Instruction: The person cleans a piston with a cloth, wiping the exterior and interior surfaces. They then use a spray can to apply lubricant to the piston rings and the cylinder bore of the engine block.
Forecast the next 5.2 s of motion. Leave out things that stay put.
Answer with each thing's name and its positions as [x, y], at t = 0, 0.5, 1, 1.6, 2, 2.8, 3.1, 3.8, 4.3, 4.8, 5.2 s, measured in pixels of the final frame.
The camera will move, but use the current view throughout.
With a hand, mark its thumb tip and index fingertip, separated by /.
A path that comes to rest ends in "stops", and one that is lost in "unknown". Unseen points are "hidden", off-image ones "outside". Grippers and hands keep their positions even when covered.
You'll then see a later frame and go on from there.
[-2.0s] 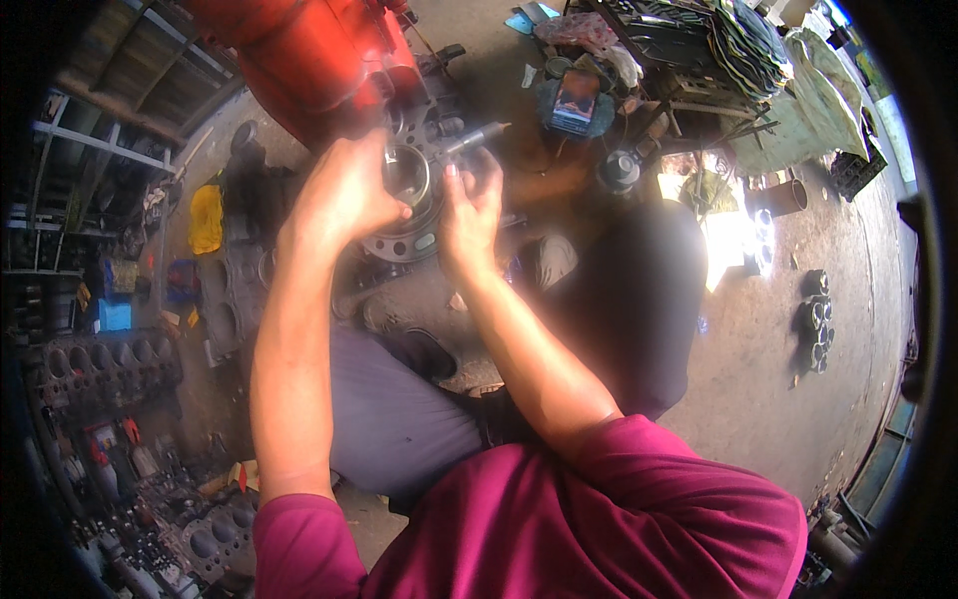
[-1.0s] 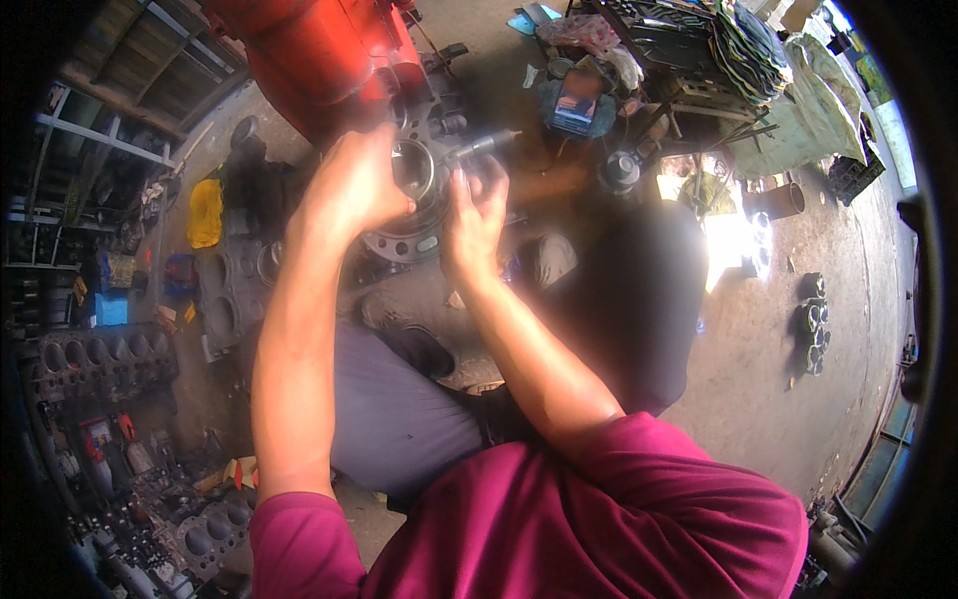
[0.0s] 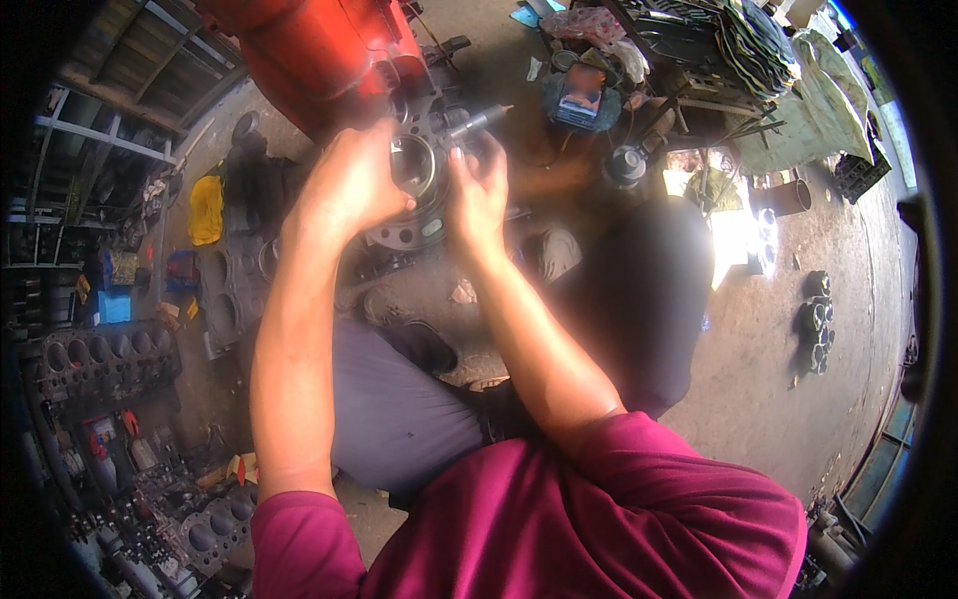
right hand: [452, 151]/[472, 132] [454, 157]/[477, 137] [451, 151]/[471, 131] [454, 160]/[477, 140] [452, 151]/[472, 132] [454, 157]/[471, 142] [451, 152]/[468, 136] [455, 161]/[470, 146] [452, 152]/[470, 136] [459, 169]/[472, 154] [459, 168]/[470, 156]

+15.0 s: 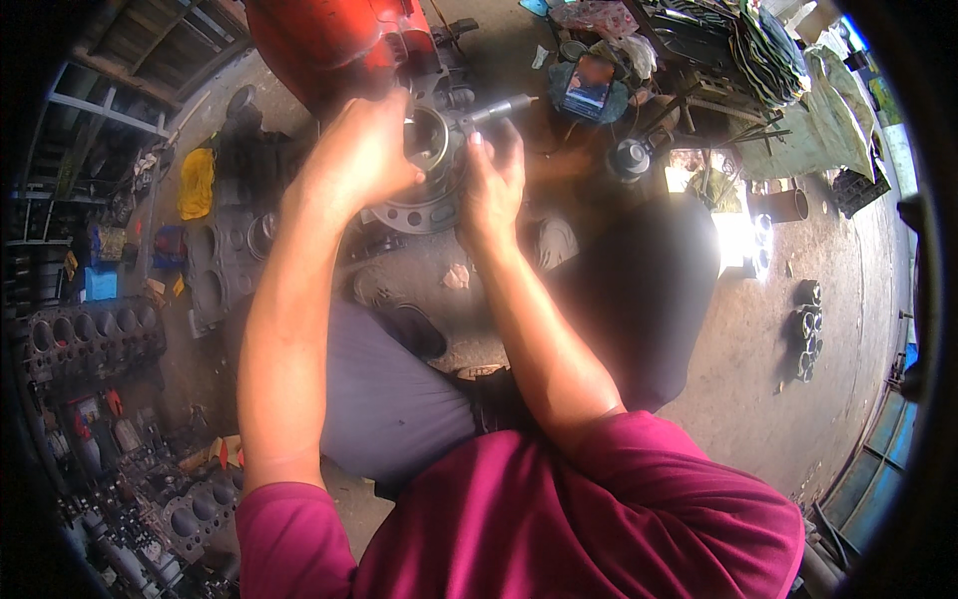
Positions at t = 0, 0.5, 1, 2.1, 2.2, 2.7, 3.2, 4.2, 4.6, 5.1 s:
left hand: [411, 175]/[398, 115] [409, 173]/[396, 118] [411, 173]/[398, 115] [410, 174]/[396, 119] [410, 173]/[396, 118] [404, 169]/[393, 122] [399, 175]/[394, 132] [407, 183]/[388, 120] [406, 174]/[386, 130] [405, 182]/[389, 113]
right hand: [470, 139]/[491, 120] [468, 138]/[491, 120] [469, 139]/[492, 122] [464, 120]/[480, 106] [467, 125]/[483, 111] [471, 140]/[487, 127] [466, 135]/[482, 122] [457, 135]/[473, 124] [460, 144]/[474, 133] [458, 137]/[471, 124]

